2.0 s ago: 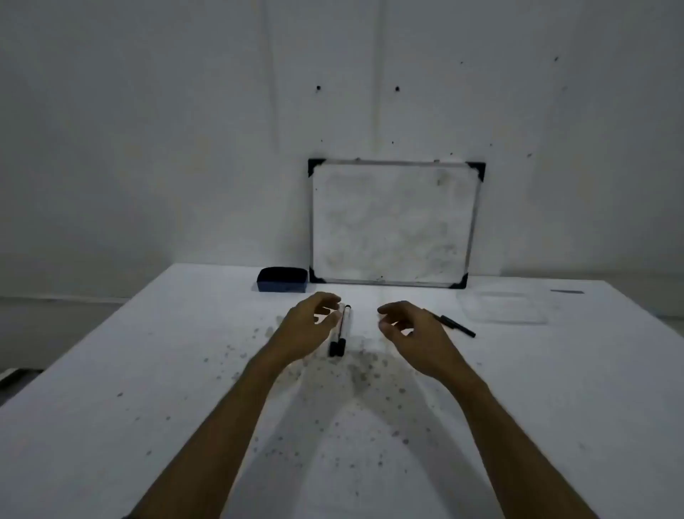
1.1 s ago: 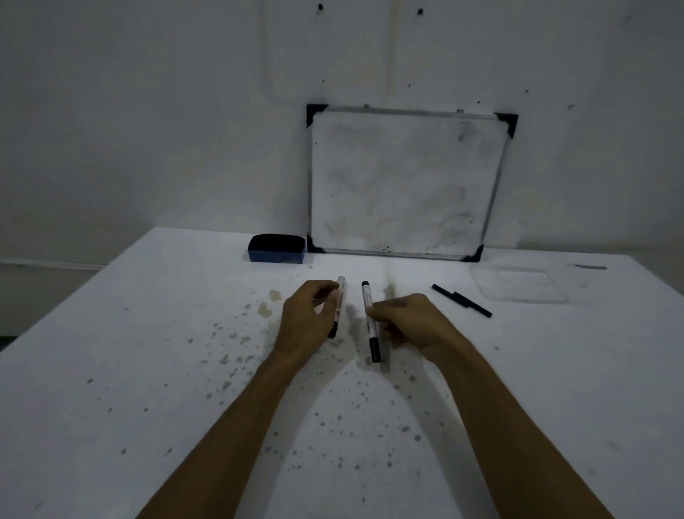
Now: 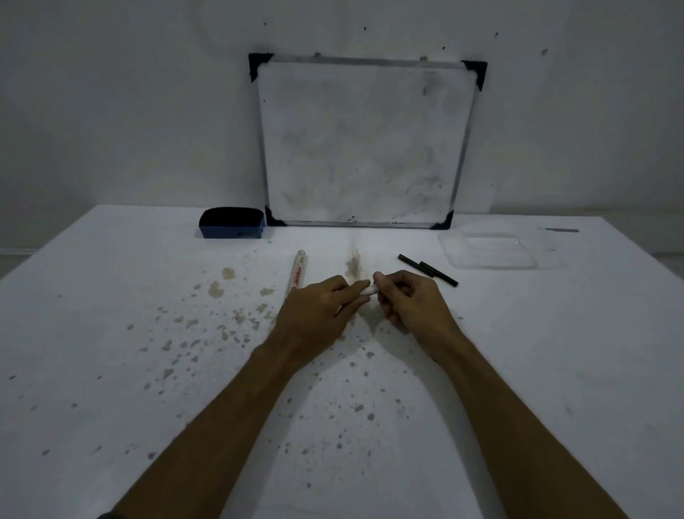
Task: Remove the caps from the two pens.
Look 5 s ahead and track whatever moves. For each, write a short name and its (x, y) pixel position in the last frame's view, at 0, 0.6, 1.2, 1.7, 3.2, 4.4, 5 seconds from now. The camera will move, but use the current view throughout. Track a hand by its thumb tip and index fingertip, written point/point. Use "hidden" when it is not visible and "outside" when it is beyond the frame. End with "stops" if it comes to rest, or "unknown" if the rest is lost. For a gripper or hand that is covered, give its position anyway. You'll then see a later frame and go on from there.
white marker with black print: (359, 294) (359, 297) (362, 299) (382, 307) (362, 310) (393, 307) (362, 284)
black marker end plug: hidden hidden hidden (360, 263) (353, 311) (348, 301) (353, 303)
left hand: (363, 295)/(368, 276) (367, 300)/(371, 278) (369, 290)/(380, 304) (366, 300)/(381, 299) (352, 278)/(348, 316) (357, 297)/(348, 294) (360, 279)/(362, 268)
right hand: (379, 274)/(375, 290) (381, 260)/(373, 299) (382, 264)/(380, 304) (370, 276)/(363, 279) (357, 288)/(354, 315) (381, 272)/(373, 277) (390, 262)/(386, 257)

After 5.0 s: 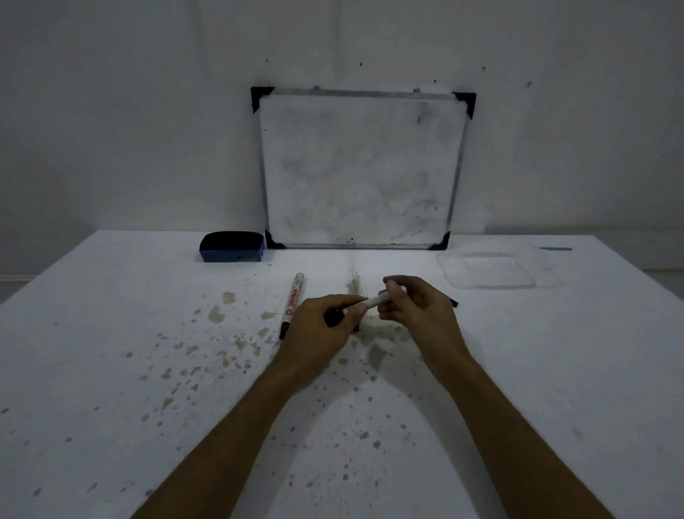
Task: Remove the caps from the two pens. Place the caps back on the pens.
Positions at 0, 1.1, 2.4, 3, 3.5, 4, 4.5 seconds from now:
white marker with black print: (363, 306) (337, 284) (385, 343) (385, 343) (385, 343) (385, 343) (385, 322)
grayish used ink cartridge: hidden (389, 311) (505, 296) (485, 256) (481, 278) stops
black ink refill stick: (453, 303) (453, 303) (453, 303) (453, 303) (453, 303) (453, 303) (442, 283)
left hand: (362, 301)/(363, 290) (342, 279)/(350, 290) (489, 325)/(476, 303) (506, 352)/(494, 328) (504, 344)/(495, 327) (400, 345)/(378, 323) (391, 320)/(386, 321)
right hand: (391, 284)/(386, 279) (379, 298)/(367, 307) (516, 303)/(512, 302) (502, 257)/(492, 256) (514, 265)/(511, 265) (449, 307)/(456, 293) (458, 297)/(457, 297)

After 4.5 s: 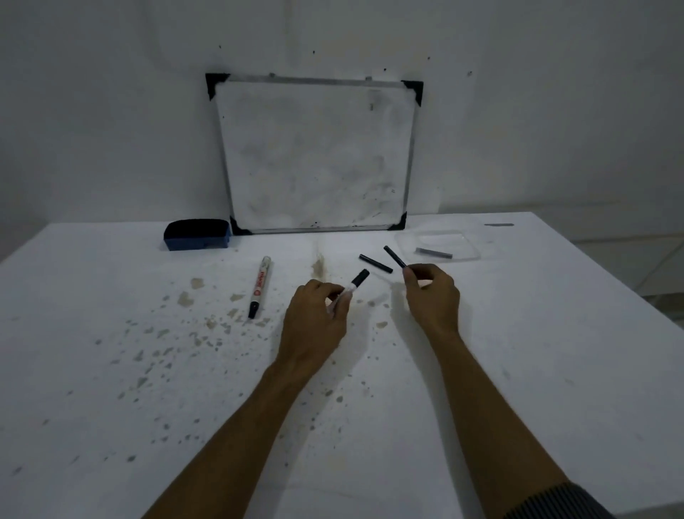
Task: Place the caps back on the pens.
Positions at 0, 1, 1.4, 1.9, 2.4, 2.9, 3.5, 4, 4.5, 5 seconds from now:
white marker with black print: (344, 294) (330, 272) (335, 293) (311, 291) (319, 295) (289, 281) (306, 287) (322, 300) (321, 296) (317, 296)
black marker end plug: (318, 301) (318, 301) (318, 301) (318, 301) (318, 301) (318, 301) (353, 276) (344, 278) (342, 274) (338, 275)
black ink refill stick: (397, 258) (351, 257) (342, 263) (359, 266) (357, 275) hidden hidden hidden hidden hidden
left hand: (350, 292)/(346, 294) (323, 265)/(278, 240) (342, 293)/(337, 279) (322, 282)/(323, 269) (330, 288)/(332, 274) (297, 274)/(300, 261) (314, 279)/(321, 275) (329, 292)/(333, 275) (325, 291)/(332, 276) (319, 290)/(329, 284)
right hand: (411, 270)/(411, 270) (367, 267)/(365, 261) (360, 271)/(358, 267) (377, 267)/(368, 271) (367, 271)/(361, 256) (328, 291)/(325, 275) (356, 272)/(347, 267) (349, 270)/(344, 266) (349, 268)/(345, 260) (344, 274)/(338, 265)

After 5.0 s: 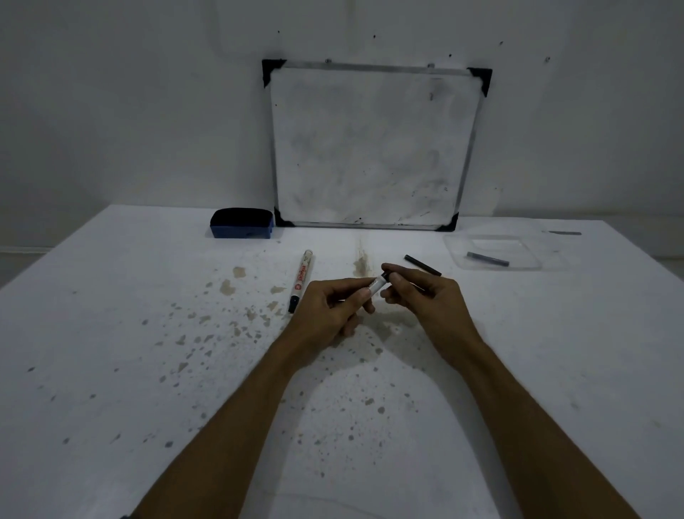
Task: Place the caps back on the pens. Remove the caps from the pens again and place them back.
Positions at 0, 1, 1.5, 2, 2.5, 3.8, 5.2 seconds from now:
white marker with black print: (363, 296) (353, 270) (325, 241) (304, 235) (309, 240) stops
white marker with red label: (300, 280) (300, 280) (300, 280) (300, 280) (311, 293) (371, 303) (361, 320)
black marker end plug: (387, 276) (331, 238) (299, 235) (278, 233) stops
left hand: (365, 291)/(375, 285) (340, 258)/(349, 254) (281, 279)/(272, 261) (278, 275)/(270, 261) (263, 267)/(270, 265) (374, 301)/(381, 285) (375, 313)/(381, 299)
right hand: (393, 276)/(387, 265) (352, 281)/(357, 275) (331, 242)/(335, 239) (314, 229)/(320, 228) (309, 270)/(327, 288) (397, 275)/(397, 313) (392, 285)/(395, 322)

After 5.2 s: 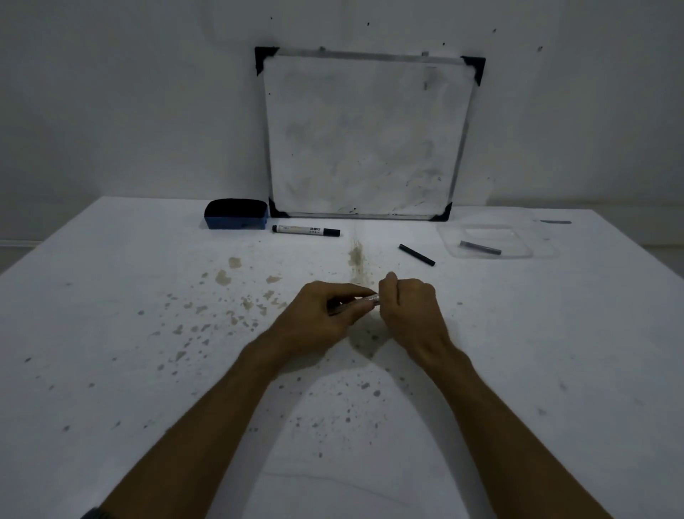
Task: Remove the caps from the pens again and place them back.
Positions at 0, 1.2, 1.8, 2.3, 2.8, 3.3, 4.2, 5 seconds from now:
white marker with red label: (357, 305) (305, 287) (321, 266) (385, 257) (350, 264) (382, 252) hidden hidden
whitish marker end plug: hidden (368, 271) (343, 310) stops
black and white used ink cartridge: hidden hidden hidden hidden hidden (325, 276) (342, 283) (510, 221)
left hand: (371, 300)/(376, 287) (317, 264)/(332, 269) (299, 248)/(322, 256) (324, 247)/(350, 262) (312, 253)/(347, 260) (329, 260)/(351, 278) (350, 284)/(358, 273) (507, 220)/(506, 217)
right hand: (387, 273)/(390, 308) (372, 263)/(375, 269) (339, 302)/(355, 266) (389, 251)/(375, 258) (344, 262)/(342, 258) (386, 243)/(375, 254) (370, 285)/(377, 283) (504, 272)/(517, 267)

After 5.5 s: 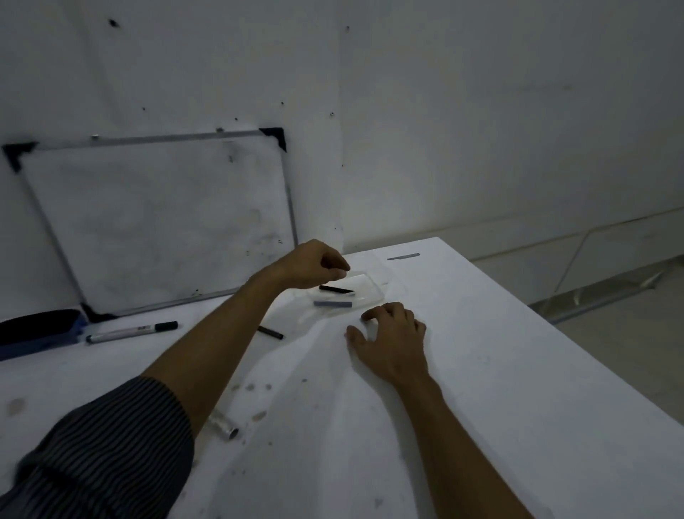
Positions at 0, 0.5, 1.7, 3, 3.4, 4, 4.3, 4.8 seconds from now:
white marker with red label: (221, 424) (221, 424) (129, 361) (125, 428) (110, 419) (108, 435) (121, 433) (122, 435)
whitish marker end plug: (131, 451) (131, 451) (131, 451) (131, 451) (131, 451) (170, 375) (157, 386) (141, 395)
black ink refill stick: (270, 333) (270, 333) (211, 327) (168, 368) hidden hidden hidden hidden
left hand: (342, 274)/(345, 268) (215, 396)/(231, 375) (127, 354)/(140, 337) (125, 392)/(153, 394) (102, 380)/(131, 377) (111, 403)/(140, 377) (129, 405)/(144, 381) (123, 402)/(146, 413)
right hand: (351, 327)/(365, 318) (268, 348)/(281, 331) (218, 345)/(220, 337) (157, 377)/(163, 360) (123, 445)/(143, 419) (187, 365)/(175, 351) (173, 374)/(164, 370) (161, 386)/(157, 380)

